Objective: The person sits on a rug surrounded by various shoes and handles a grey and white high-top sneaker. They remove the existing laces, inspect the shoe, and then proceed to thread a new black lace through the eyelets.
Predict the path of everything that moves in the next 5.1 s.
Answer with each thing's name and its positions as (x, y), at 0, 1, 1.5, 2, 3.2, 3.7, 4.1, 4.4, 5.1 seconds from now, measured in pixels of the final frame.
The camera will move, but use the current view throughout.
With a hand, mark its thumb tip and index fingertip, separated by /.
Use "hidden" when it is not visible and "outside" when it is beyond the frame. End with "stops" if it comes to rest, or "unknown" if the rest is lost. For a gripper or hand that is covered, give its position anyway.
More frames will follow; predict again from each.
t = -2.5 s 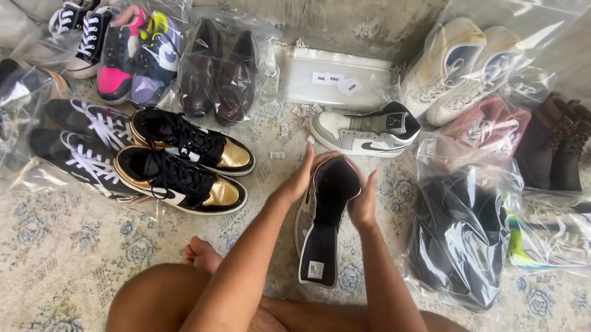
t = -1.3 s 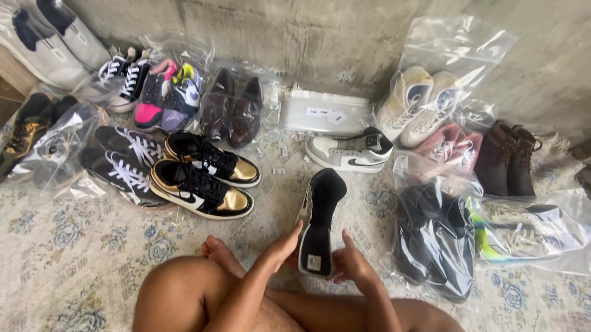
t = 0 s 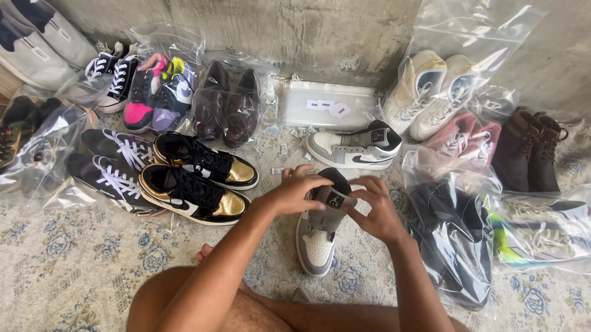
grey and white high-top sneaker: (321, 222) (326, 210) (325, 216) (326, 217) (326, 217) (326, 217) (326, 217) (330, 210) (311, 210)
left hand: (322, 207)/(329, 184) (315, 188)/(330, 164) (310, 284)/(320, 239) (295, 280)/(304, 262) (298, 255)/(314, 228) (309, 261)/(324, 240) (312, 252)/(312, 224) (323, 233)/(310, 206) (317, 217)/(311, 187)
right hand: (345, 204)/(345, 197) (343, 191)/(345, 170) (323, 279)/(319, 239) (337, 287)/(329, 264) (339, 274)/(326, 255) (335, 271)/(320, 248) (338, 272)/(330, 233) (341, 250)/(352, 220) (324, 242)/(334, 231)

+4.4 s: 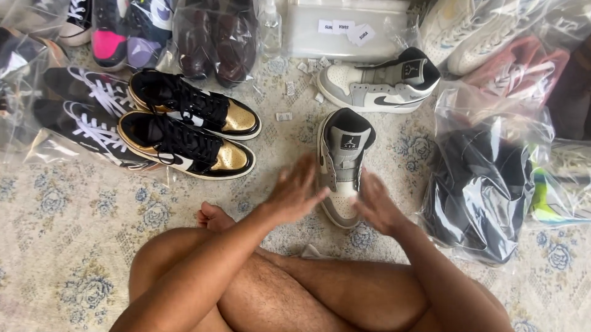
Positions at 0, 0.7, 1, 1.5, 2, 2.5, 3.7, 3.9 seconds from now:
grey and white high-top sneaker: (344, 169) (320, 177) (282, 202) (259, 168) (297, 195) (329, 178) (318, 177) (310, 176)
left hand: (332, 186)/(318, 154) (326, 173)/(319, 135) (291, 134)/(297, 155) (305, 147)/(297, 137) (333, 191)/(329, 153) (305, 246)/(335, 141) (324, 183)/(329, 123) (302, 147)/(308, 127)
right hand: (350, 202)/(364, 169) (332, 195)/(344, 183) (320, 225)/(325, 196) (278, 216)/(298, 162) (355, 161)/(358, 120) (350, 202)/(393, 143) (361, 164)/(357, 166) (329, 167)/(340, 152)

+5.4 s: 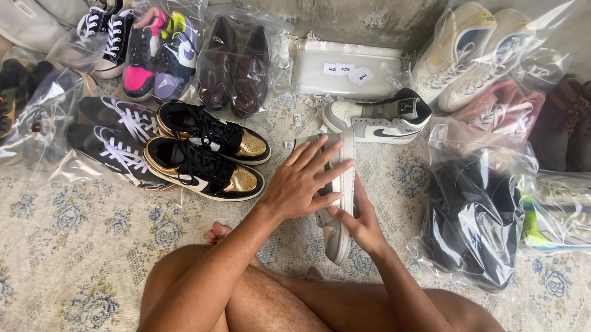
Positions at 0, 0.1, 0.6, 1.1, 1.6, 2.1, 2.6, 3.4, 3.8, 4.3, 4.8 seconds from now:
grey and white high-top sneaker: (335, 194) (334, 197) (342, 186) (344, 189) (344, 177) (324, 194) (332, 164) (345, 171) (346, 165) (352, 181) (355, 158)
left hand: (339, 194)/(351, 161) (334, 187)/(344, 152) (359, 244)/(376, 200) (346, 230)/(357, 173) (298, 195)/(342, 176) (340, 203)/(359, 188) (358, 231)/(374, 199) (295, 153)/(285, 143) (314, 163)/(271, 122) (343, 233)/(330, 166) (317, 149)/(324, 119)
right hand: (329, 205)/(351, 168) (329, 215)/(347, 174) (359, 205)/(368, 174) (334, 211)/(357, 179) (384, 197)/(380, 174) (358, 210)/(346, 193) (370, 196)/(365, 184) (386, 199)/(385, 179) (374, 194)/(384, 174) (348, 216)/(381, 181) (351, 211)/(352, 187)

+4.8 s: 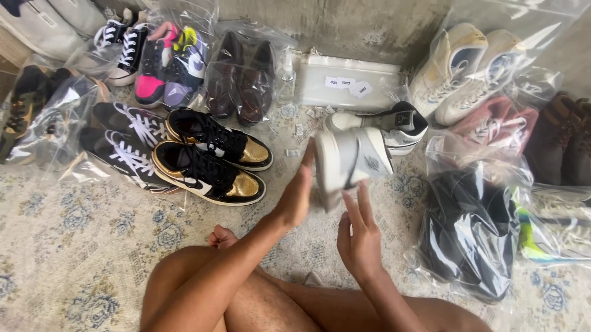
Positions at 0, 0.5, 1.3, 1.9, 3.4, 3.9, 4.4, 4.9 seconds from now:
grey and white high-top sneaker: (349, 163) (353, 155) (357, 190) (352, 192) (374, 180) (381, 181) (374, 184) (344, 196)
left hand: (313, 154)/(319, 127) (325, 191)/(322, 158) (336, 189)/(332, 148) (326, 188)/(329, 150) (329, 182)/(334, 158) (345, 204)/(342, 186) (343, 156)/(330, 149) (321, 202)/(297, 184)
right hand: (347, 215)/(347, 191) (319, 236)/(330, 192) (377, 204)/(413, 161) (377, 185)/(381, 153) (409, 186)/(434, 176) (412, 197)/(426, 208) (384, 204)/(406, 206) (362, 214)/(384, 199)

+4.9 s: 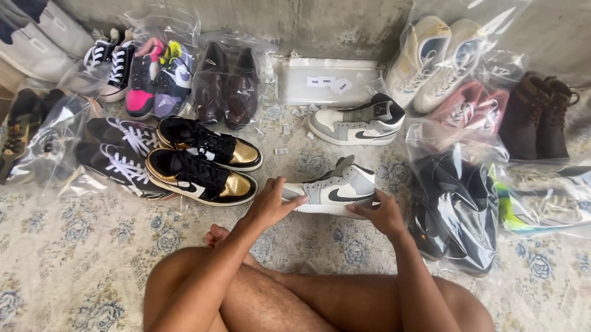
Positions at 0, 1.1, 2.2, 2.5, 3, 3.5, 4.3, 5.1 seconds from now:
grey and white high-top sneaker: (331, 191) (334, 183) (331, 186) (327, 186) (329, 178) (328, 196) (323, 189) (332, 187)
left hand: (308, 197)/(286, 182) (304, 185)/(292, 181) (322, 204)/(316, 184) (289, 180)/(279, 163) (297, 177)/(284, 171) (303, 176)/(292, 155) (308, 213)/(307, 166) (308, 205)/(310, 175)
right hand: (349, 208)/(371, 193) (375, 182)/(399, 174) (345, 183)/(363, 181) (348, 181)/(365, 180) (371, 179)/(377, 160) (352, 182)/(355, 176) (360, 175)/(367, 167) (349, 205)/(363, 174)

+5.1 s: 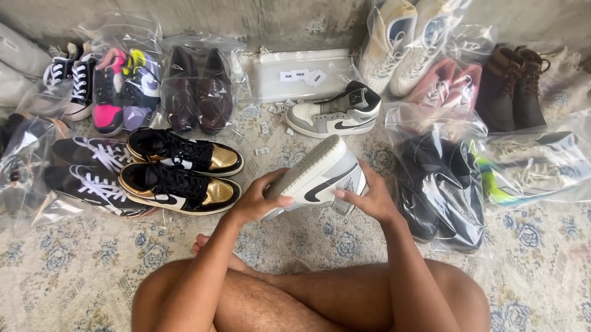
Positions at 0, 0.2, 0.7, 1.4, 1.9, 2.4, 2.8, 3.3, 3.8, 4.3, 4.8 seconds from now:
grey and white high-top sneaker: (316, 182) (311, 189) (315, 196) (306, 199) (306, 198) (314, 195) (311, 193) (320, 188) (331, 187) (322, 194) (321, 188)
left hand: (292, 203)/(292, 172) (286, 182)/(293, 184) (315, 186)/(319, 160) (283, 210)/(277, 189) (280, 191)/(285, 175) (287, 190)/(291, 174) (288, 188)/(288, 176) (300, 179)/(281, 178) (308, 173)/(292, 171) (305, 182)/(311, 162) (287, 168)/(281, 163)
right hand: (334, 197)/(345, 164) (344, 177)/(348, 166) (340, 182)/(344, 176) (332, 185)/(336, 172) (319, 189)/(337, 168) (350, 178)/(361, 159) (328, 182)/(335, 165) (342, 179)/(357, 176) (333, 184)/(367, 177) (320, 200)/(333, 171) (351, 182)/(351, 166)

